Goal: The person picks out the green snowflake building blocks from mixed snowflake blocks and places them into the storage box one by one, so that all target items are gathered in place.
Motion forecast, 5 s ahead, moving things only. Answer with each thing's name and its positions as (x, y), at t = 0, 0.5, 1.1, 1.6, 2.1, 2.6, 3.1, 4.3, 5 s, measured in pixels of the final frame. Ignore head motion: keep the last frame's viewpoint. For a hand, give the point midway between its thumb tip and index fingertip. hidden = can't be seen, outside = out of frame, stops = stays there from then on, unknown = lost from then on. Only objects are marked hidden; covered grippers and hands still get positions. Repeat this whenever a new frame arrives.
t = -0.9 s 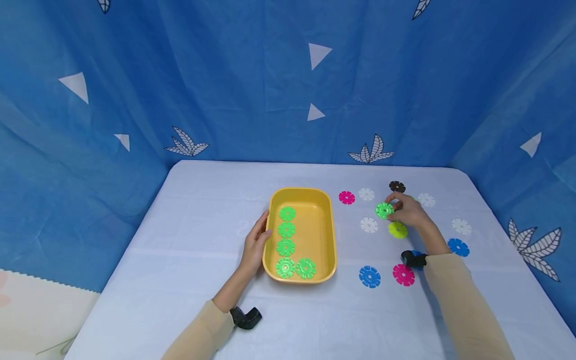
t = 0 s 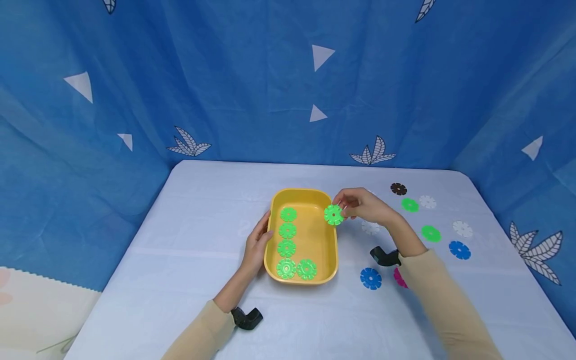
green snowflake block: (334, 215) (308, 235) (307, 247) stops
green snowflake block: (431, 234) (431, 234) (431, 234) (431, 234) (431, 234) (431, 234) (431, 234) (431, 233) (417, 222)
right hand: (338, 211) (309, 231) (308, 243) (308, 244) (312, 229) (379, 223) (437, 225) (436, 236) (423, 219)

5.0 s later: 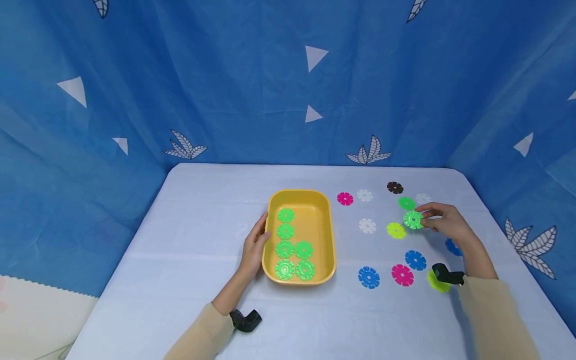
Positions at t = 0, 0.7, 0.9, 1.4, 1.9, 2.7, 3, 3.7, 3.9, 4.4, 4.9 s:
green snowflake block: (413, 220) (332, 208) (315, 216) (304, 226) (304, 230) stops
right hand: (419, 217) (337, 204) (318, 211) (306, 220) (306, 224) (302, 223) (306, 217) (398, 199) (411, 198) (413, 202) (413, 204)

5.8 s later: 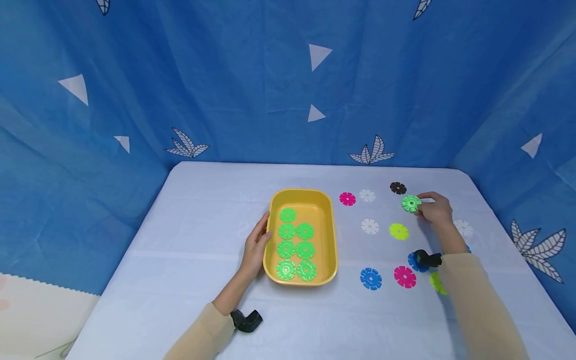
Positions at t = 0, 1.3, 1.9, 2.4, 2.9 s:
green snowflake block: (411, 204) (306, 207) (304, 214) stops
right hand: (422, 203) (308, 201) (305, 206) stops

